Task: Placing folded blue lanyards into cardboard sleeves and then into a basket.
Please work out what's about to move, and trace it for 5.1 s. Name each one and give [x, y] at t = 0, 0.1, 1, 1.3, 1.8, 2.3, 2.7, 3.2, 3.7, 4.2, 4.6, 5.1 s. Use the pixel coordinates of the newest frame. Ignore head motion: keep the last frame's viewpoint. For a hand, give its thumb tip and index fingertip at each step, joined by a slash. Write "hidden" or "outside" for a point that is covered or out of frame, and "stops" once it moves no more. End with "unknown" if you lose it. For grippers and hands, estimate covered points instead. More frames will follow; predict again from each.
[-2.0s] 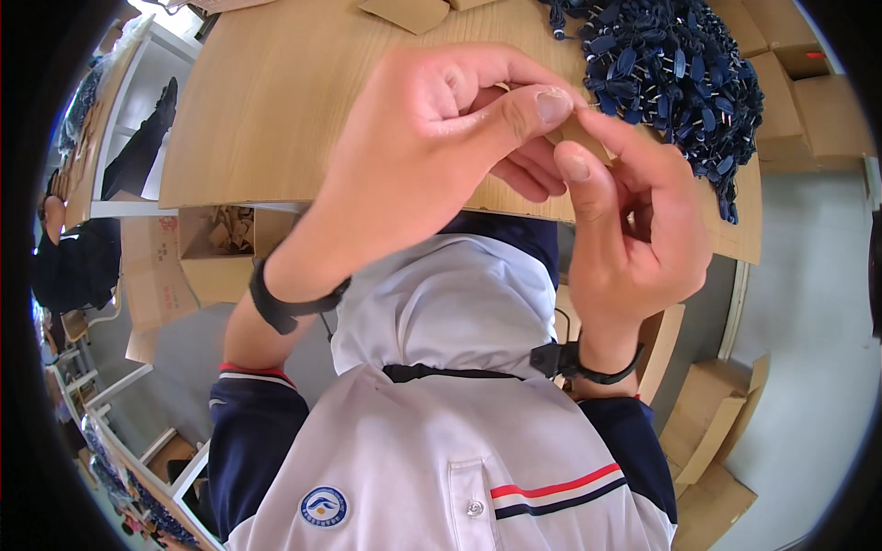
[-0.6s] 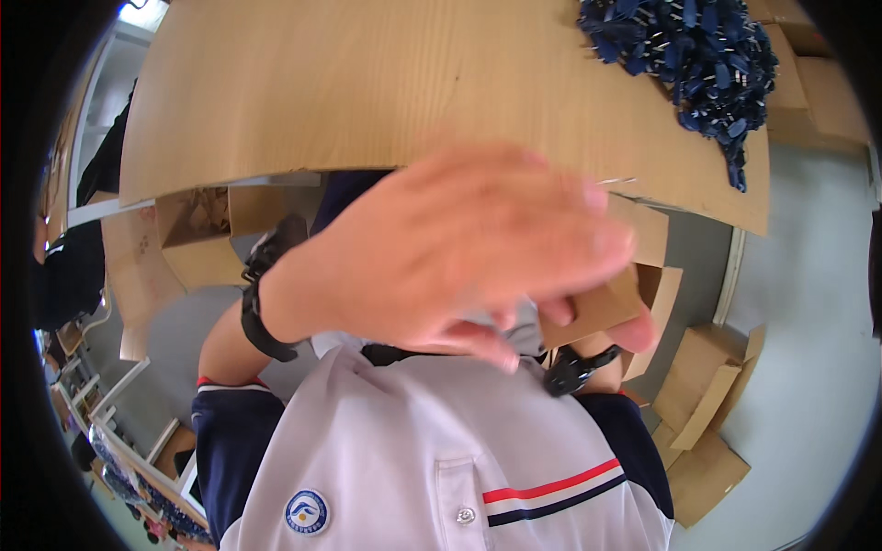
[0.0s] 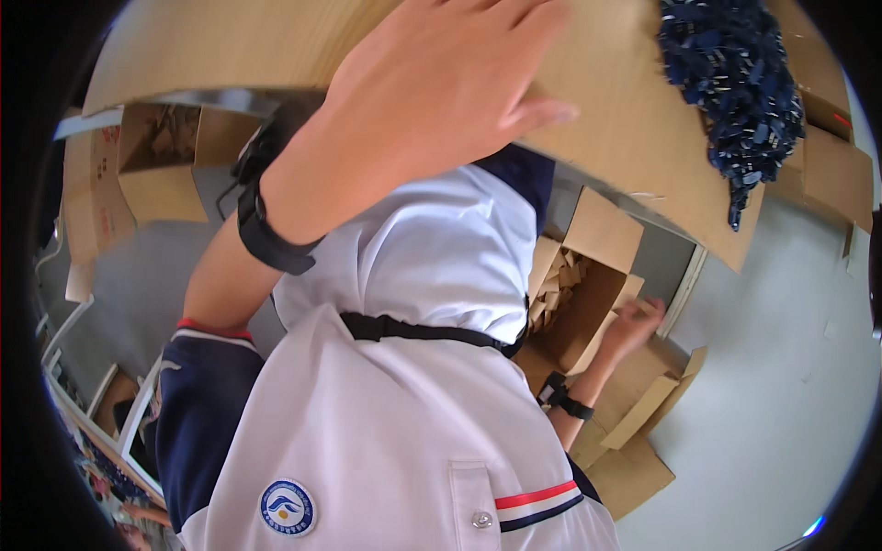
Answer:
brown cardboard sleeve: outside outside outside outside outside outside outside outside hidden [665, 145] [621, 76] [574, 89]
coiled dark blue earphones: hidden hidden hidden hidden hidden hidden [776, 26] hidden hidden hidden hidden [666, 58]
left hand: [565, 90]/[550, 11] [566, 92]/[560, 12] [547, 82]/[529, 28] [539, 106]/[570, 22] [532, 104]/[573, 21] unknown
right hand: [643, 302]/[661, 306] [614, 302]/[636, 303] unknown

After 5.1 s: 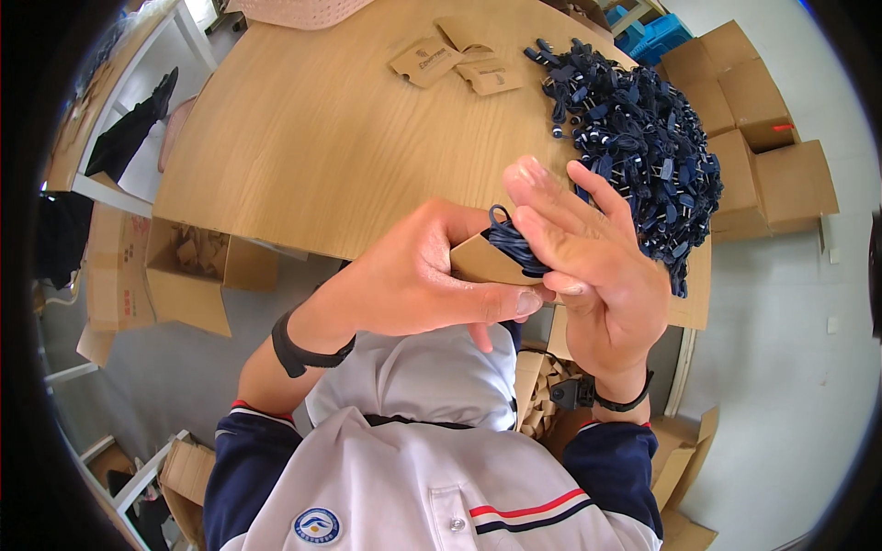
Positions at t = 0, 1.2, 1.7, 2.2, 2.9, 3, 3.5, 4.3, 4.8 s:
brown cardboard sleeve: [489, 260] [549, 176] [643, 200] [602, 302] [586, 354] [583, 359] [638, 266] [579, 237] [621, 231]
left hand: [529, 298]/[535, 277] [551, 126]/[602, 152] [580, 257]/[615, 220] [560, 314]/[538, 285] [592, 318]/[582, 236] [596, 350]/[585, 247] [590, 278]/[625, 296] [572, 231]/[574, 216] [584, 244]/[598, 214]
right hand: [532, 283]/[525, 225] [514, 254]/[552, 215] [589, 282]/[623, 263] [589, 334]/[528, 225] [514, 300]/[546, 256] [507, 341]/[527, 306] [611, 294]/[608, 222] [601, 248]/[608, 244] [620, 261]/[636, 226]

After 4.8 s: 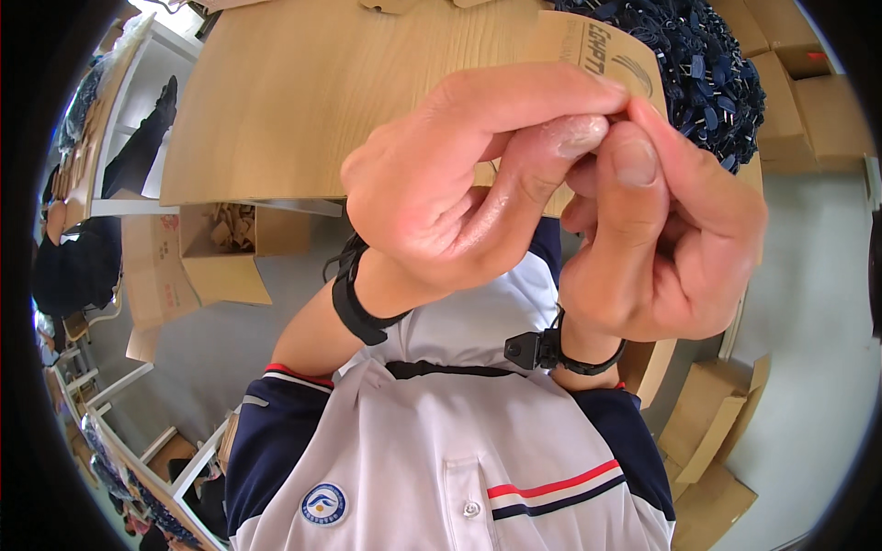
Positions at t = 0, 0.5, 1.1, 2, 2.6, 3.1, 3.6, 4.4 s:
brown cardboard sleeve: [599, 66] [603, 242] [631, 343] hidden hidden hidden hidden hidden
coiled dark blue earphones: hidden [562, 177] [562, 177] [541, 171] [522, 237] [571, 238] [601, 212] [693, 87]
left hand: [568, 113]/[585, 75] [564, 208]/[580, 218] [570, 353]/[617, 304] [506, 179]/[518, 158] [489, 212]/[465, 202] [556, 256]/[538, 170] [579, 202]/[557, 183] outside
right hand: [632, 138]/[647, 90] [548, 244]/[549, 202] [612, 412]/[564, 349] [643, 293]/[686, 271] [538, 251]/[559, 217] [581, 281]/[622, 252] [595, 236]/[623, 205] [708, 109]/[739, 53]

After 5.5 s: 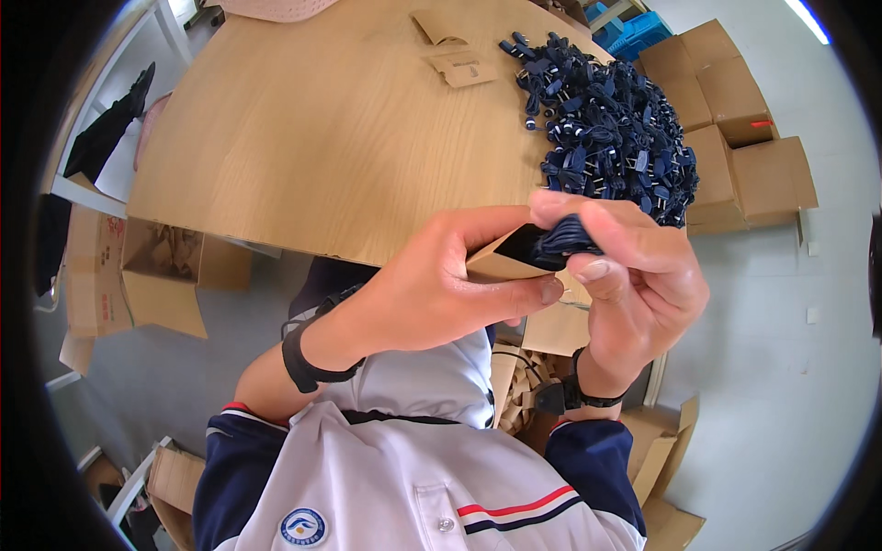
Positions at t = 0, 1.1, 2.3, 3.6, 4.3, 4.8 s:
brown cardboard sleeve: [517, 264] [472, 199] [552, 242] [589, 251] [532, 271] [558, 230]
left hand: [562, 288]/[563, 251] [484, 163]/[527, 179] [464, 275]/[509, 248] [550, 261]/[559, 278] [481, 281]/[570, 227] [554, 219]/[564, 206]
right hand: [578, 261]/[591, 220] [482, 273]/[514, 211] [558, 240]/[491, 228] [545, 265]/[563, 192] [545, 266]/[557, 255] [555, 253]/[584, 216]

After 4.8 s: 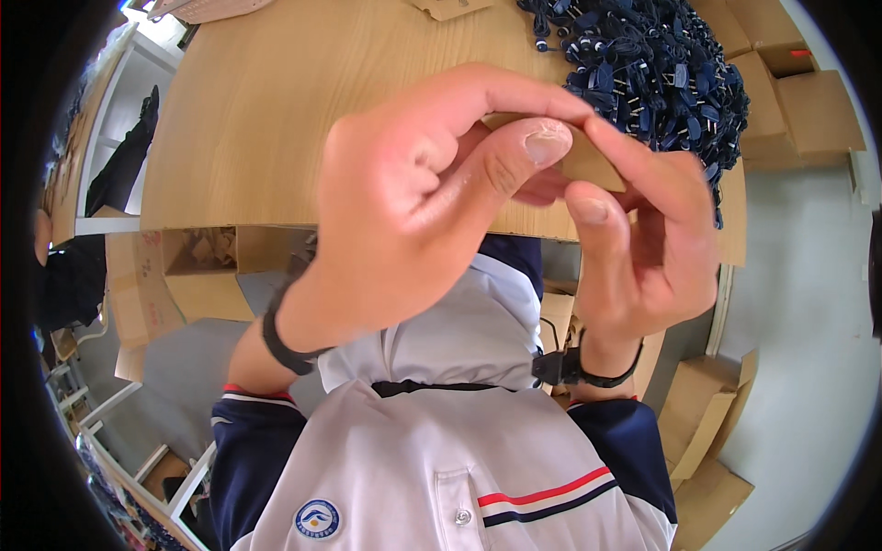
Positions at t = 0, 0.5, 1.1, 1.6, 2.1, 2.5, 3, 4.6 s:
brown cardboard sleeve: [572, 154] [586, 263] [562, 307] [582, 225] [562, 210] [609, 347] hidden hidden
pink plastic basket: [214, 8] [214, 8] [214, 8] [214, 8] [214, 8] [214, 8] [214, 8] outside
left hand: [559, 138]/[577, 122] [565, 236]/[588, 238] [554, 270]/[546, 269] [574, 241]/[592, 210] [536, 204]/[553, 183] [586, 321]/[596, 304] [559, 316]/[555, 308] [223, 12]/[217, 7]
right hand: [576, 187]/[606, 131] [536, 237]/[551, 190] [561, 381]/[539, 352] [630, 204]/[586, 170] [588, 236]/[599, 202] [571, 311]/[595, 270] [647, 352]/[663, 349] [581, 261]/[578, 244]

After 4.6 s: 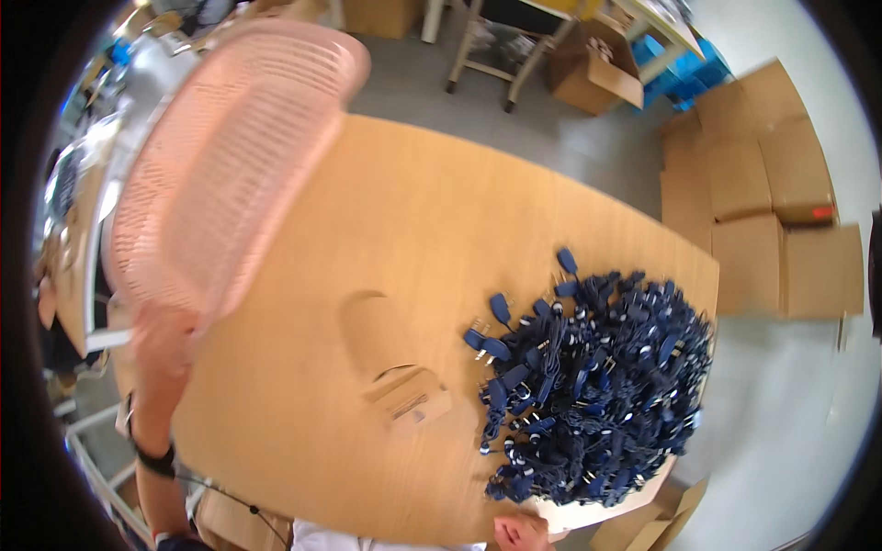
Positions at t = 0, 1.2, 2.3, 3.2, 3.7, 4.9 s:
pink plastic basket: [232, 172] [103, 412] hidden hidden hidden hidden
left hand: [201, 345]/[191, 325] [147, 521]/[146, 526] unknown
right hand: [499, 523]/[498, 517] [396, 230]/[371, 251] [54, 343]/[92, 240] unknown

